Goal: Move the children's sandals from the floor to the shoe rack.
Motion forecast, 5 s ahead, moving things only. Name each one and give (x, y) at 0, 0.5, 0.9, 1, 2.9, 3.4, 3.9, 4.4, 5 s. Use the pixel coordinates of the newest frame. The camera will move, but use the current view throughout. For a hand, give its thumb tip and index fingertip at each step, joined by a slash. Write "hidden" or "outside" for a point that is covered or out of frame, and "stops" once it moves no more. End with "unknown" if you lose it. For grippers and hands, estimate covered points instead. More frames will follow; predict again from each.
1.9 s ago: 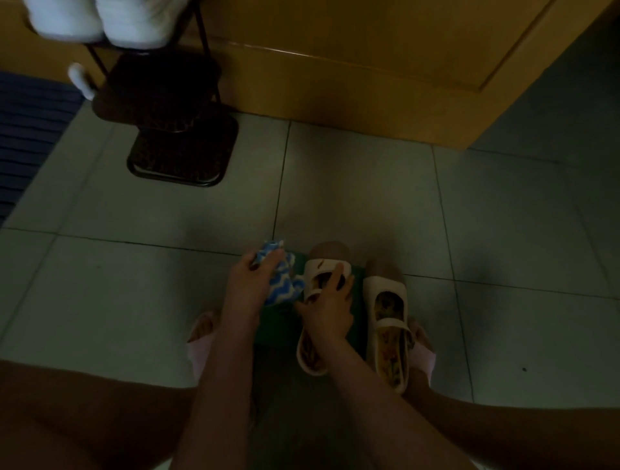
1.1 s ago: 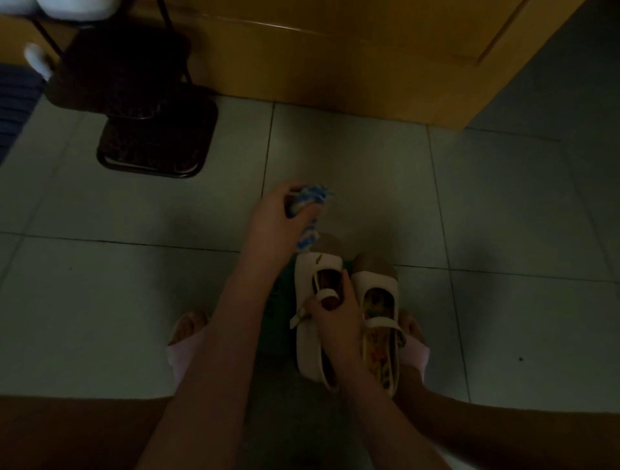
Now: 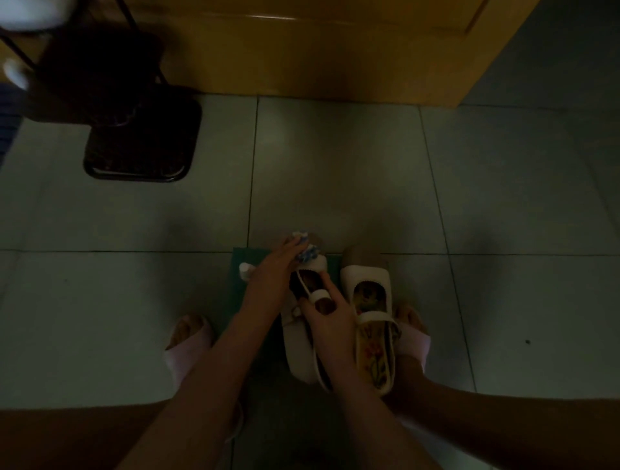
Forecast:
blue and white striped cloth: (309, 246) (302, 258) (292, 292) (292, 293) (324, 254) (300, 254) (311, 244) (303, 251) (301, 257)

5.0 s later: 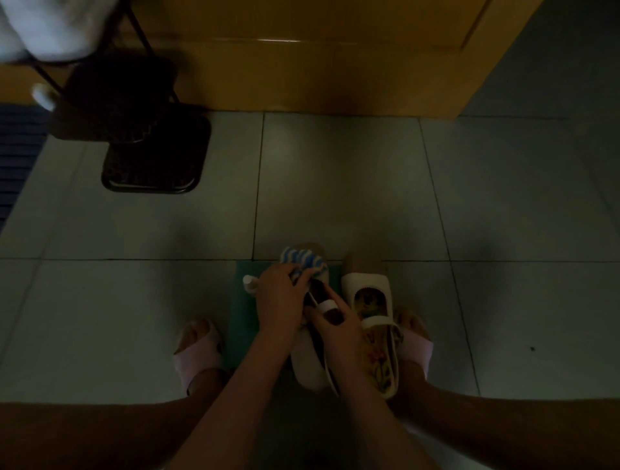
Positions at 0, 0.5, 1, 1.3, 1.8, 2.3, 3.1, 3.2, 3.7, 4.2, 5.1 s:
cream strap sandal: (315, 319) (312, 319) (316, 320) (317, 321) (319, 322) (317, 322) (317, 324) (316, 324) (318, 326) (317, 326) (312, 332)
blue and white striped cloth: (303, 263) (308, 240) (312, 252) (308, 258) (306, 274) (313, 252) (313, 237) (324, 256) (305, 268) (294, 254) (201, 244)
left hand: (310, 265)/(300, 270) (303, 236)/(301, 232) (311, 261)/(309, 256) (306, 268)/(304, 262) (306, 282)/(305, 275) (312, 262)/(311, 255) (307, 241)/(306, 231) (318, 253)/(320, 245) (296, 289)/(303, 277) (297, 250)/(296, 245) (200, 237)/(194, 222)
right hand: (305, 308)/(319, 283) (305, 306)/(321, 282) (311, 308)/(331, 285) (308, 308)/(327, 286) (313, 311)/(327, 287) (311, 311)/(326, 287) (314, 312)/(328, 288) (313, 312)/(327, 288) (311, 315)/(324, 290) (314, 315)/(329, 291) (247, 294)/(248, 287)

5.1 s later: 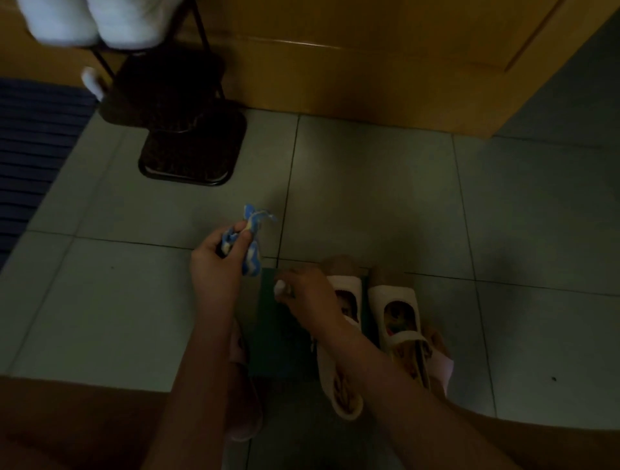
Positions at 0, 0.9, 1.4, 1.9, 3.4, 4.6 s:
blue and white striped cloth: (246, 238) (254, 225) (340, 258) (338, 261) (319, 286) (349, 271)
small clear spray bottle: (282, 290) (269, 272) stops
left hand: (246, 232)/(241, 217) (253, 220)/(253, 207) (332, 261)/(338, 253) (327, 279)/(338, 261) (316, 285)/(315, 279) (344, 265)/(344, 257)
right hand: (278, 292)/(279, 285) (303, 272)/(317, 245) (315, 313)/(359, 281) (312, 314)/(353, 282) (312, 315)/(353, 282) (314, 319)/(354, 284)

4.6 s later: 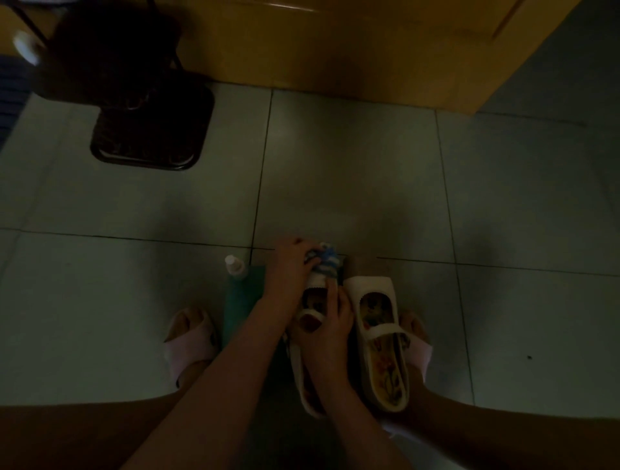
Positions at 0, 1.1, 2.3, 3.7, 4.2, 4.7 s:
blue and white striped cloth: (325, 262) (286, 308) (300, 369) (257, 322) (258, 330) (255, 330)
left hand: (319, 255)/(320, 246) (284, 314)/(286, 307) (309, 388)/(308, 390) (260, 331)/(252, 314) (245, 329)/(242, 314) (291, 356)/(291, 350)
right hand: (287, 314)/(330, 275) (286, 338)/(336, 289) (304, 322)/(334, 289) (287, 339)/(327, 295) (308, 367)/(325, 338) (313, 394)/(326, 377)

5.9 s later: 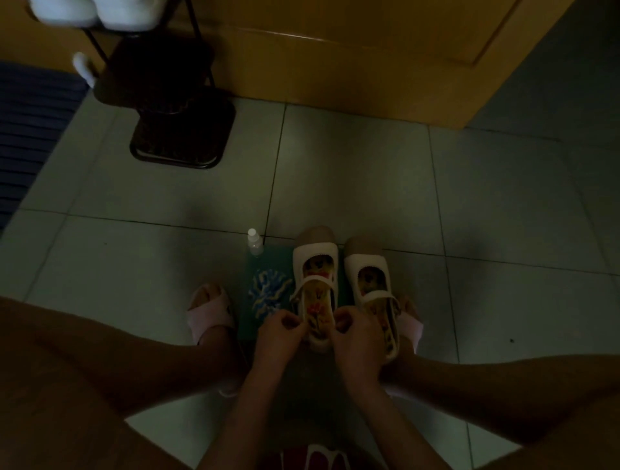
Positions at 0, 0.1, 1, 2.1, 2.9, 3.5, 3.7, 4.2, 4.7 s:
left hand: (305, 321)/(301, 322) (303, 321)/(301, 321) (304, 319)/(300, 320) (361, 321)/(358, 315) (360, 315)/(356, 318) (356, 314)/(353, 317) (356, 314)/(354, 317) (355, 313)/(356, 315) (329, 311)/(296, 290)
right hand: (330, 322)/(331, 315) (327, 321)/(329, 317) (329, 311)/(341, 300) (372, 347)/(383, 335) (382, 330)/(391, 319) (389, 326)/(394, 310) (386, 327)/(397, 307) (377, 330)/(396, 313) (369, 312)/(375, 307)

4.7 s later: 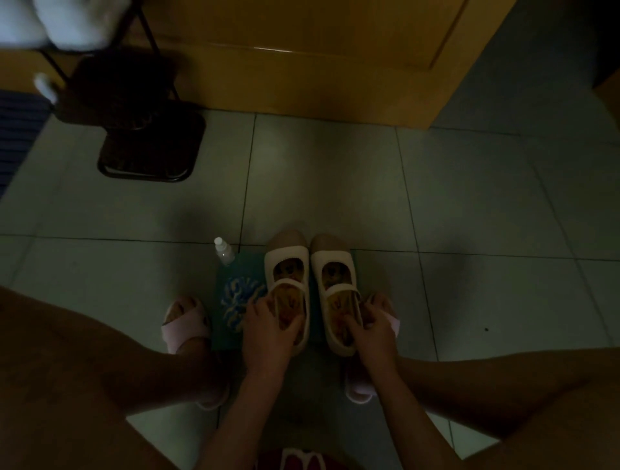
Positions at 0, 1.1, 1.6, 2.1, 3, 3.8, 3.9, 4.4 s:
cream strap sandal: (288, 291) (288, 277) (260, 193) (95, 120) (86, 111) (81, 108) (80, 108) (77, 101)
cream strap sandal: (336, 293) (335, 284) (320, 203) (176, 130) (130, 108) (123, 105) (123, 104) (118, 97)
left hand: (299, 313)/(267, 295) (303, 286)/(266, 262) (279, 207)/(230, 171) (105, 123)/(54, 97) (98, 105)/(58, 94) (95, 113)/(54, 102) (101, 128)/(66, 111) (83, 110)/(59, 98)
right hand: (341, 311)/(347, 306) (320, 291)/(350, 272) (292, 218)/(339, 189) (136, 134)/(185, 104) (100, 104)/(141, 83) (101, 139)/(132, 95) (95, 135)/(129, 99) (102, 116)/(122, 91)

